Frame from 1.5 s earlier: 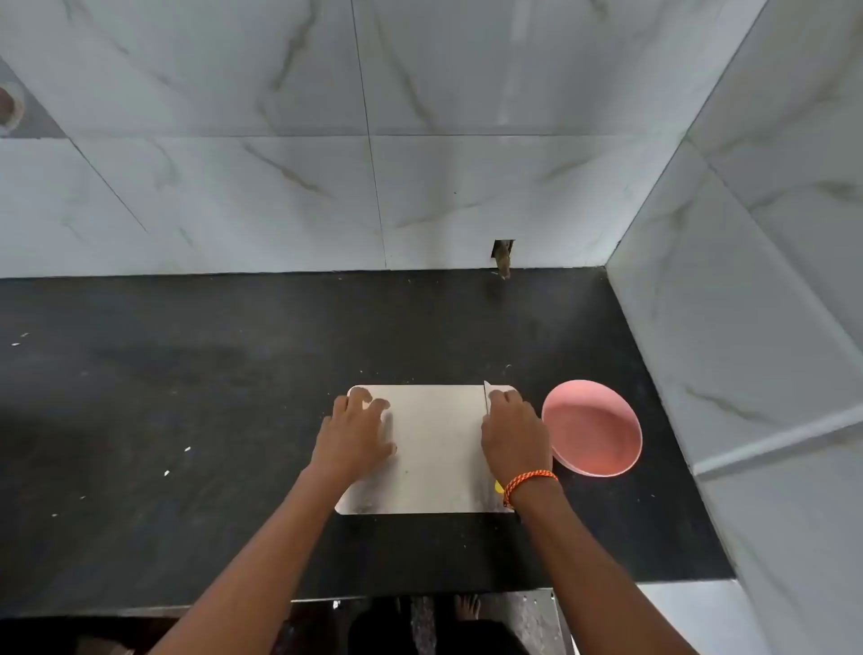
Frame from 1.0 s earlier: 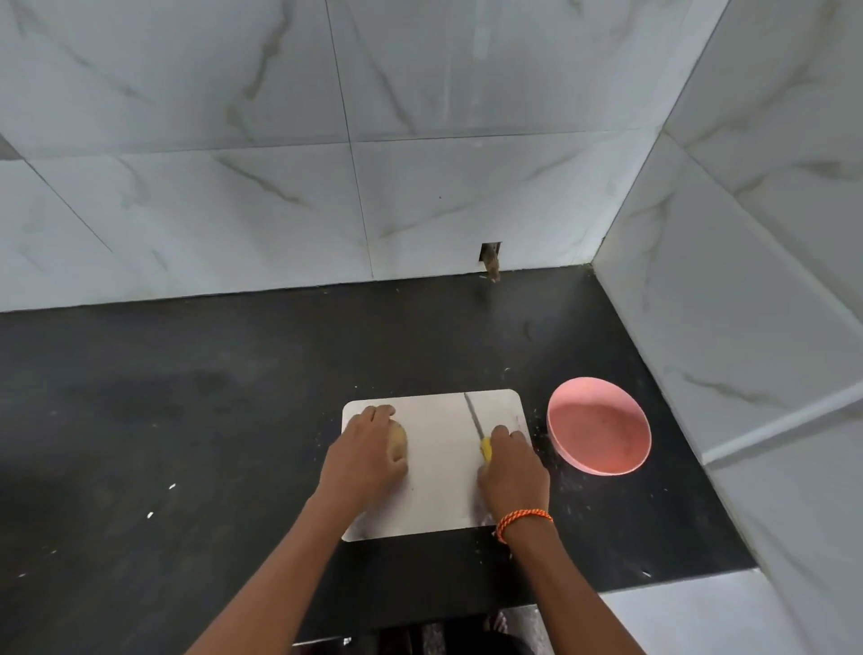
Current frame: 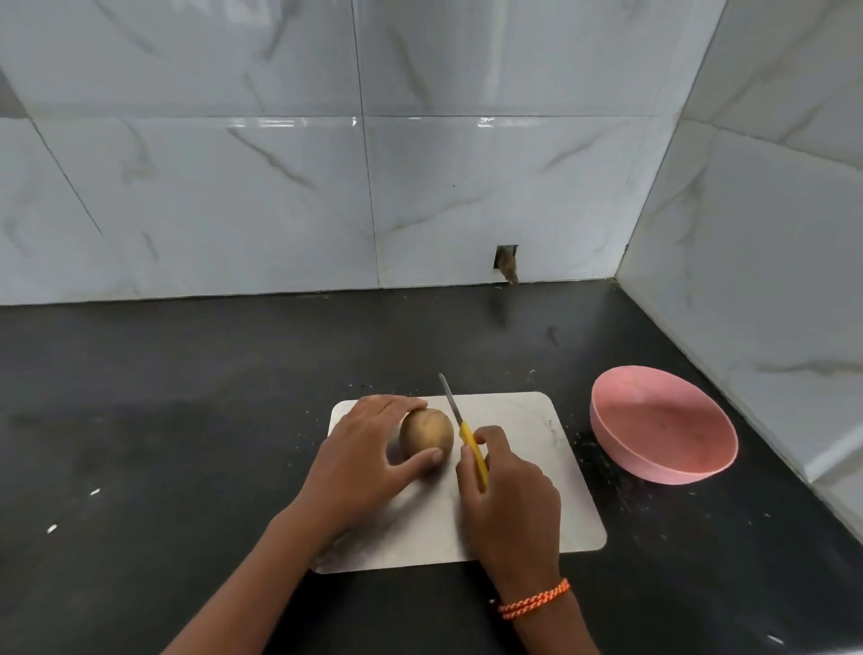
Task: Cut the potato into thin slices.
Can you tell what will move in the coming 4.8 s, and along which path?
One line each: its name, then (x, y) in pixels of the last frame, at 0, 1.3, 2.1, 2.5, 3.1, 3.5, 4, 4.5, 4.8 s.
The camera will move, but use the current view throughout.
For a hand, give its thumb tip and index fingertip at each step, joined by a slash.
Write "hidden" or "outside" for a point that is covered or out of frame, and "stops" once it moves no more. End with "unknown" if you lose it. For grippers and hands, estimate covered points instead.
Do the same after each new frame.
brown potato: (426, 435) (427, 444) (425, 444) (420, 444) (420, 444) (420, 445) (419, 447) (415, 446) (405, 438)
yellow-handled knife: (464, 428) (462, 468) (464, 494) (483, 497) (454, 473) (447, 466) (448, 477) (448, 478) (454, 479)
left hand: (443, 452)/(425, 400) (442, 460)/(416, 424) (435, 465)/(415, 416) (432, 466)/(411, 416) (434, 466)/(407, 424) (435, 468)/(407, 427) (429, 469)/(408, 426) (433, 469)/(404, 428) (423, 457)/(393, 427)
right hand: (462, 454)/(473, 447) (461, 489)/(467, 479) (466, 506)/(470, 490) (484, 513)/(487, 499) (456, 493)/(461, 477) (454, 486)/(458, 460) (455, 495)/(459, 473) (456, 502)/(465, 473) (464, 503)/(469, 483)

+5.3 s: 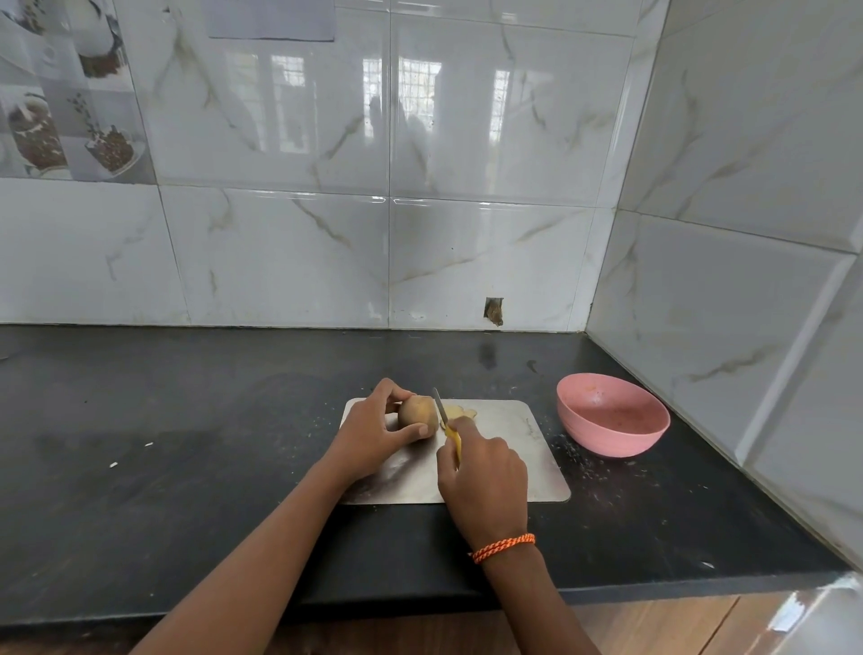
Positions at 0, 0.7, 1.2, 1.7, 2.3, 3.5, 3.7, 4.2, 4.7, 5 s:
yellow-handled knife: (446, 425) (445, 422) (441, 432) (441, 440) (438, 426) (434, 436) (439, 425) (431, 423) (423, 430) (434, 439)
right hand: (447, 435)/(450, 423) (445, 435)/(450, 424) (443, 435)/(442, 426) (448, 453)/(451, 443) (441, 435)/(444, 417) (442, 450)/(443, 435) (443, 437)/(445, 421) (432, 433)/(436, 416) (427, 440)/(430, 434) (438, 452)/(443, 444)

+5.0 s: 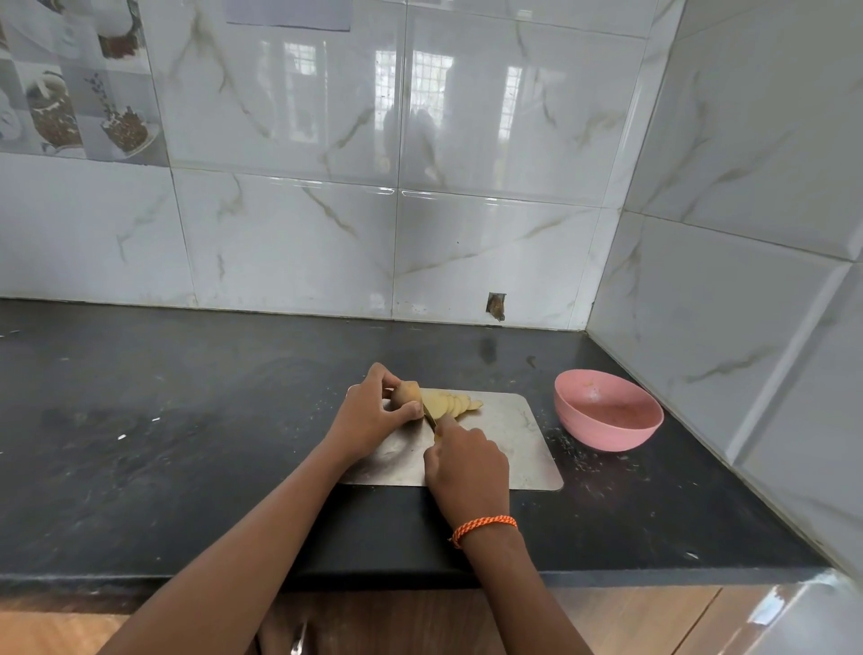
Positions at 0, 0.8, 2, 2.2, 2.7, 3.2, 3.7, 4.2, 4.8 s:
yellow-handled knife: (433, 425) (440, 408) (431, 399) (429, 404) (429, 417) (426, 412) (425, 406) (424, 412) (426, 427)
right hand: (437, 438)/(441, 431) (445, 415)/(450, 400) (434, 406)/(435, 391) (433, 412)/(435, 397) (429, 429)/(436, 405) (423, 420)/(427, 404) (426, 418)/(430, 403) (422, 424)/(426, 409) (431, 438)/(433, 440)

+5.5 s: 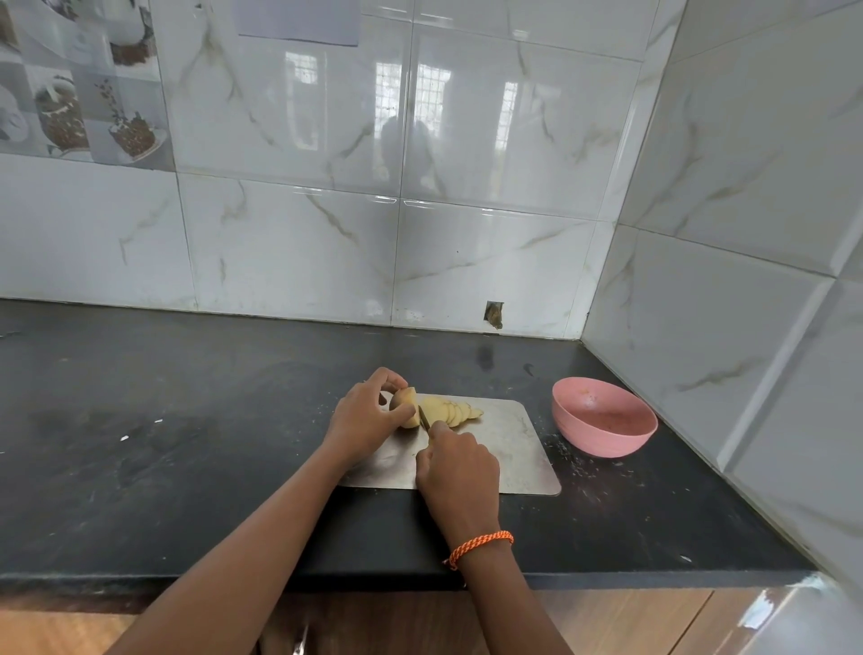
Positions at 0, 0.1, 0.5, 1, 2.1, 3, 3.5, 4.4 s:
yellow-handled knife: (426, 425) (425, 425) (427, 426) (432, 425) (423, 410) (419, 412) (419, 423) (429, 408)
right hand: (430, 439)/(433, 439) (431, 441)/(434, 436) (430, 436)/(433, 434) (435, 435)/(435, 427) (422, 424)/(426, 413) (419, 421)/(418, 406) (421, 434)/(420, 422) (431, 416)/(434, 409)

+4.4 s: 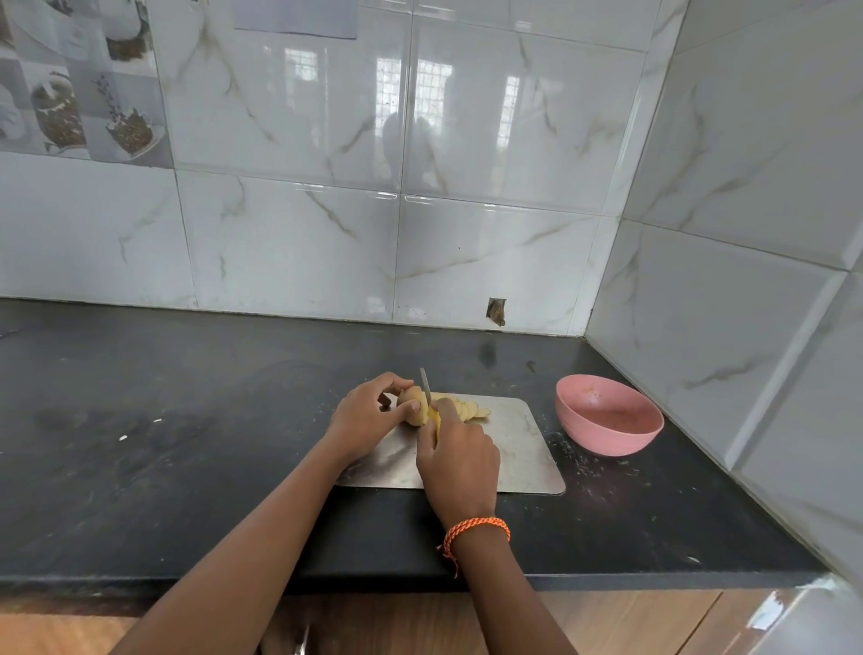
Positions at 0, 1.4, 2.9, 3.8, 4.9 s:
yellow-handled knife: (430, 406) (432, 410) (421, 423) stops
left hand: (419, 402)/(415, 388) (424, 414)/(408, 394) (421, 411)/(411, 395) (421, 422)/(414, 389) (410, 403)/(412, 388)
right hand: (432, 415)/(435, 407) (433, 414)/(437, 406) (425, 432)/(422, 414) (424, 429)/(428, 429) (425, 425)/(426, 418)

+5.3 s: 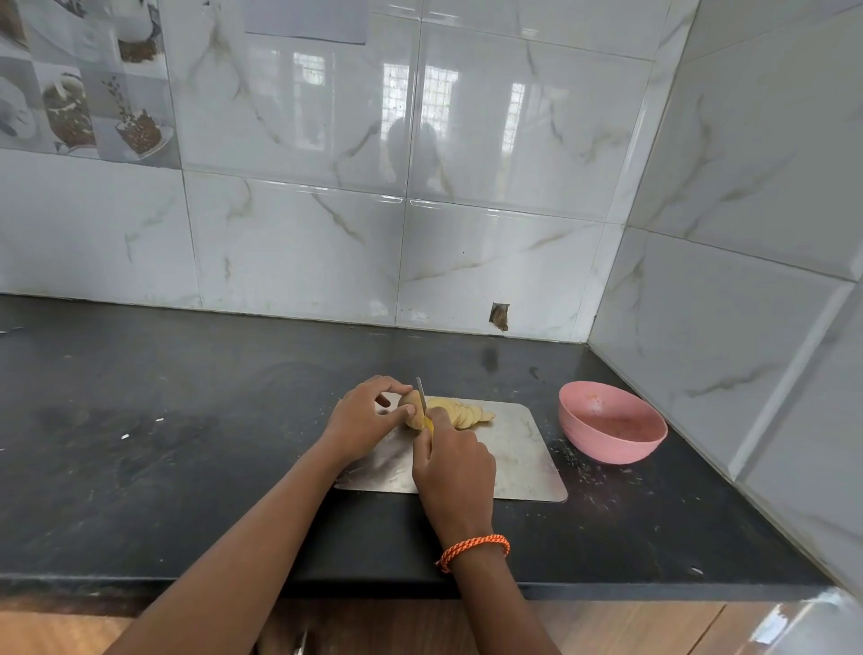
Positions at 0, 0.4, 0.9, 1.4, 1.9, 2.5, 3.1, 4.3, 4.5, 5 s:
left hand: (413, 409)/(411, 393) (415, 409)/(412, 394) (412, 410)/(410, 396) (414, 413)/(413, 398) (414, 410)/(410, 397) (416, 414)/(413, 399) (406, 417)/(408, 393) (419, 429)/(404, 394) (419, 426)/(413, 389) (408, 402)/(412, 389)
right hand: (425, 421)/(430, 407) (425, 421)/(432, 407) (424, 422)/(428, 407) (426, 433)/(424, 430) (422, 417)/(427, 405) (420, 432)/(418, 416) (423, 435)/(424, 434) (431, 424)/(435, 416) (431, 423)/(435, 414) (426, 421)/(429, 410)

